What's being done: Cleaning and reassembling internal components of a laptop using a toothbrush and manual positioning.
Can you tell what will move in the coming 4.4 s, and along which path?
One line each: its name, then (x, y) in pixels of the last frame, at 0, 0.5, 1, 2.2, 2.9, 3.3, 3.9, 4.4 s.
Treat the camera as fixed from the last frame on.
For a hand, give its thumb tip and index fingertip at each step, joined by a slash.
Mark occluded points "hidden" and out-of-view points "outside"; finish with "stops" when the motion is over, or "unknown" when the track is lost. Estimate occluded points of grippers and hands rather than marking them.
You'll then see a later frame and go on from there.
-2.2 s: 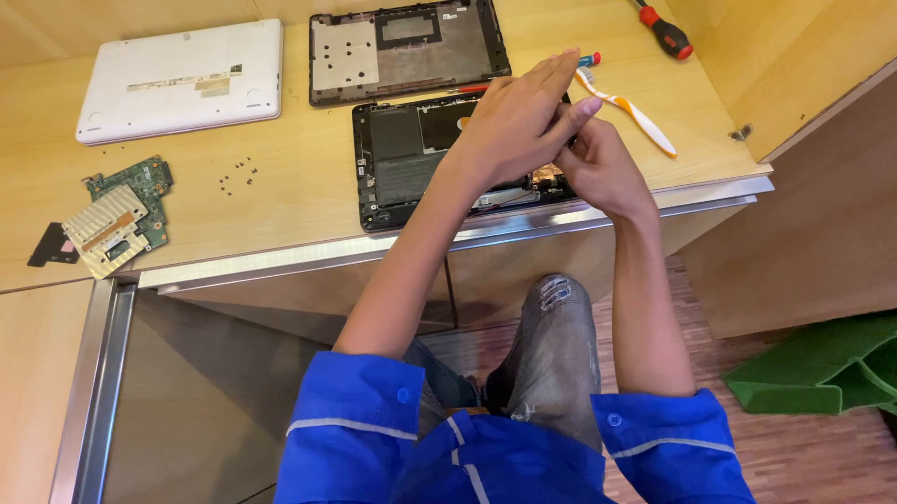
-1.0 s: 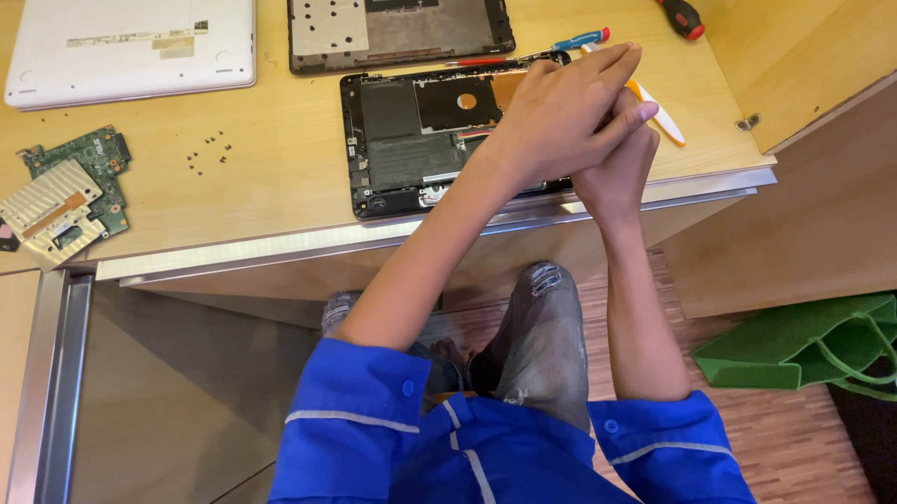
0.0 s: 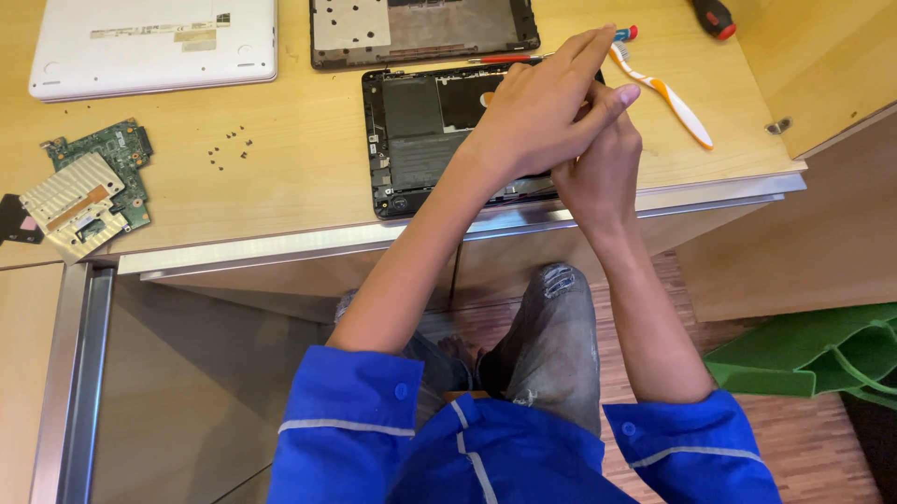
teal screwdriver with red cap: hidden (624, 102) (638, 117) hidden hidden hidden (618, 81) (618, 81)
slim red precision screwdriver: (500, 59) (500, 59) (500, 59) (492, 55) (496, 61) (501, 43) (590, 159) (579, 166)
left hand: (633, 89)/(618, 27) (667, 107)/(654, 8) (420, 118)/(415, 91) (411, 124)/(411, 108) (415, 127)/(412, 107) stops
right hand: (570, 128)/(571, 91) (622, 135)/(614, 68) (634, 122)/(631, 121) (522, 45)/(517, 54) (533, 53)/(523, 66) (542, 43)/(530, 48) (634, 161)/(608, 161) (596, 162)/(598, 160)

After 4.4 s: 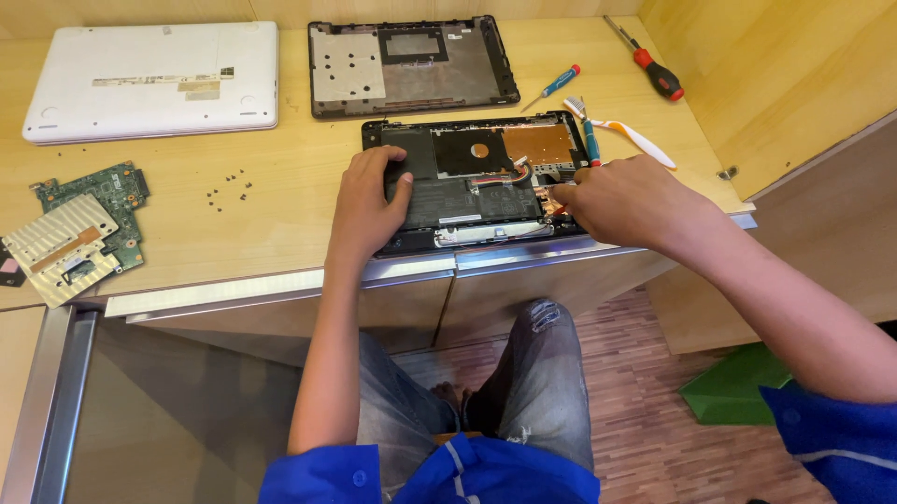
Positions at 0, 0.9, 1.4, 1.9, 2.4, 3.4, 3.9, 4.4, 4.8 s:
slim red precision screwdriver: (561, 211) (553, 211) (550, 212) (547, 213) hidden hidden hidden (550, 213) (591, 228)
left hand: (406, 178)/(405, 157) (407, 178)/(404, 158) (407, 178)/(404, 159) (405, 179)/(403, 159) (407, 180)/(404, 162) (407, 183)/(406, 170) (406, 181)/(406, 172) (361, 176)/(369, 163) (190, 207)/(194, 200)
right hand: (573, 208)/(574, 205) (571, 205)/(581, 204) (566, 207)/(577, 204) (576, 206)/(578, 207) (578, 210)/(571, 206) (559, 206)/(563, 214) (559, 198)/(568, 211) (580, 200)/(571, 203) (605, 230)/(596, 220)

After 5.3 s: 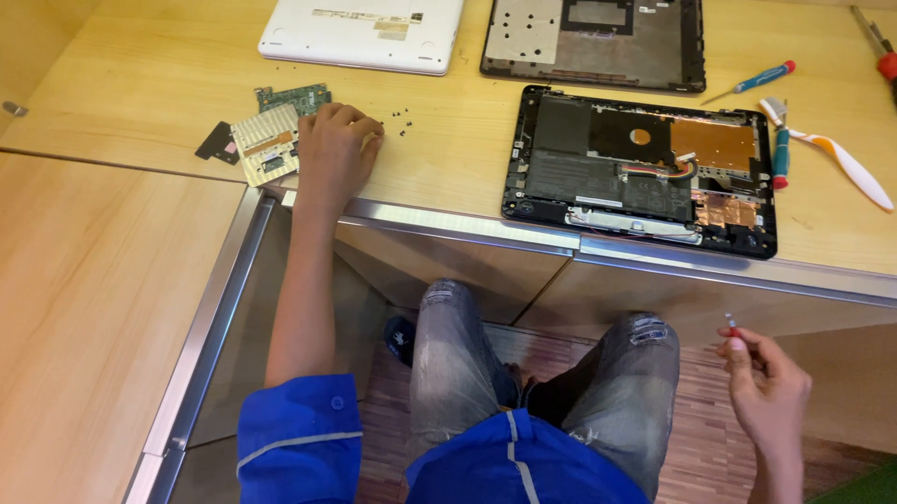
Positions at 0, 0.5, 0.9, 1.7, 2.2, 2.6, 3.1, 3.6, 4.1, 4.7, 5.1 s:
slim red precision screwdriver: (734, 332) (633, 344) (591, 370) (589, 368) (588, 365) (586, 365) (584, 367) stops
left hand: (376, 135)/(379, 135) (546, 288)/(546, 294) (584, 356)/(586, 352) (581, 356)/(581, 354) (573, 352)/(579, 351) (572, 350)/(579, 348) (575, 355)/(576, 351) (573, 351)/(573, 351) (568, 351)/(571, 353) stops
right hand: (732, 345)/(727, 331) (634, 348)/(629, 335) (588, 377)/(580, 365) (586, 375)/(579, 365) (586, 371)/(581, 360) (583, 372)/(578, 359) (582, 375)/(577, 360) (581, 374)/(576, 361) stops

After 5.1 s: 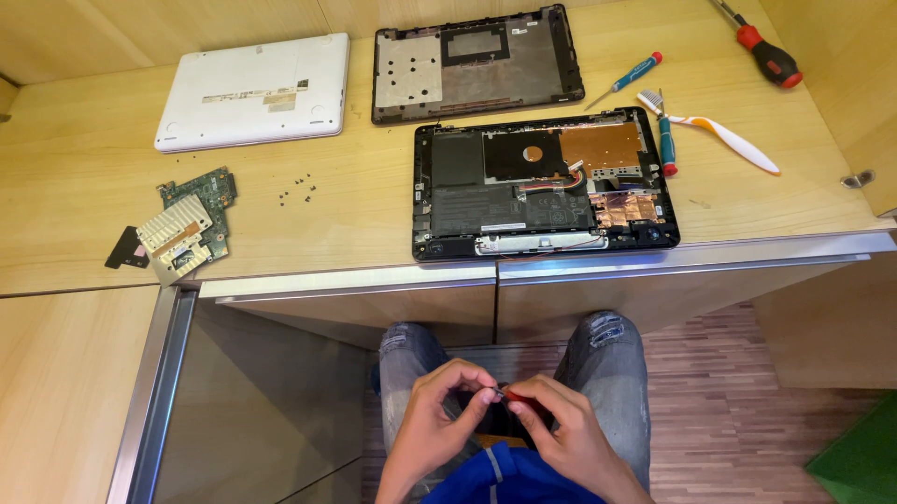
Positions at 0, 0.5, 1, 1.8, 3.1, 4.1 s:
slim red precision screwdriver: (514, 395) (564, 320) (515, 230) hidden hidden hidden
left hand: (492, 389)/(494, 387) (477, 365)/(477, 348) (477, 250)/(472, 224) (475, 253)/(467, 226) stops
right hand: (512, 406)/(506, 393) (557, 335)/(550, 315) (524, 230)/(528, 218) (510, 218)/(509, 222) (504, 228)/(494, 229) (498, 221)/(485, 219)

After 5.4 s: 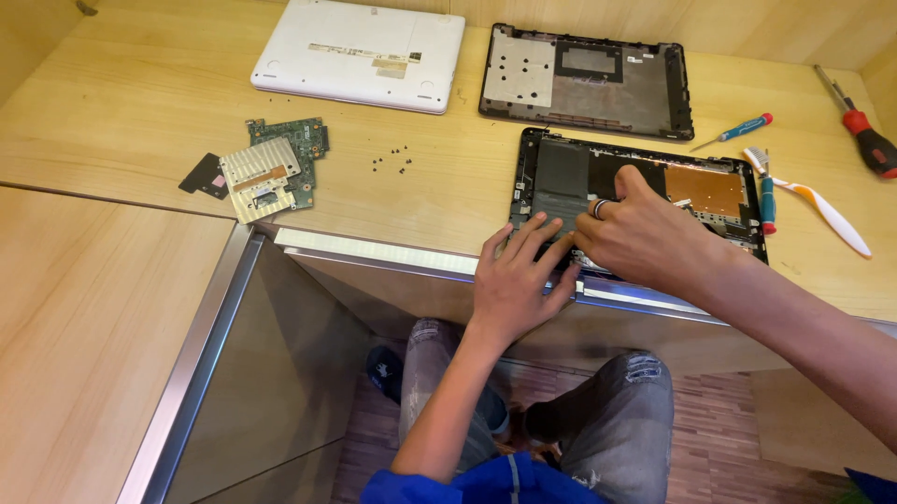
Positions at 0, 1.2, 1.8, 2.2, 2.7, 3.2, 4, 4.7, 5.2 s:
slim red precision screwdriver: hidden (648, 220) (675, 216) (676, 216) (672, 220) (672, 220) (620, 187) (539, 186) hidden
left hand: (574, 264)/(572, 239) (375, 165)/(369, 168) (600, 192)/(604, 191) (640, 203)/(643, 203) (643, 203)/(643, 205) (645, 204)/(640, 208) (541, 226)/(532, 181) (543, 227)/(523, 187) (542, 228)/(520, 188)
right hand: (606, 233)/(602, 241) (644, 224)/(639, 218) (660, 220)/(667, 210) (661, 219)/(663, 206) (658, 221)/(660, 210) (660, 220)/(662, 210) (620, 190)/(617, 182) (555, 178)/(562, 179) (549, 177)/(550, 180)

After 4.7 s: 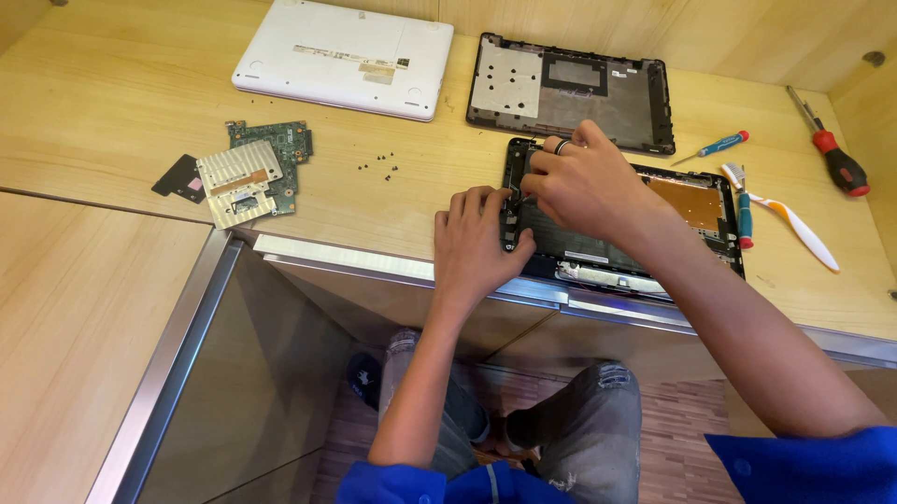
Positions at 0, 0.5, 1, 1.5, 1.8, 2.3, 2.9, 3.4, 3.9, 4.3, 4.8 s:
slim red precision screwdriver: (524, 197) hidden hidden hidden hidden hidden hidden hidden hidden hidden (641, 217)
left hand: (528, 238)/(509, 198) (527, 239)/(505, 199) (527, 239)/(505, 199) (528, 238)/(505, 199) (527, 238)/(503, 202) (527, 237)/(505, 200) (527, 237)/(504, 201) (528, 237)/(503, 205) (526, 237)/(505, 204) (394, 194)/(392, 172) (356, 171)/(351, 169)
right hand: (540, 189)/(546, 190) (534, 188)/(535, 191) (535, 184)/(536, 187) (538, 186)/(536, 190) (537, 188)/(524, 187) (543, 181)/(535, 190) (541, 183)/(525, 187) (530, 182)/(522, 186) (532, 181)/(530, 189) (537, 191)/(533, 189) (621, 211)/(626, 211)

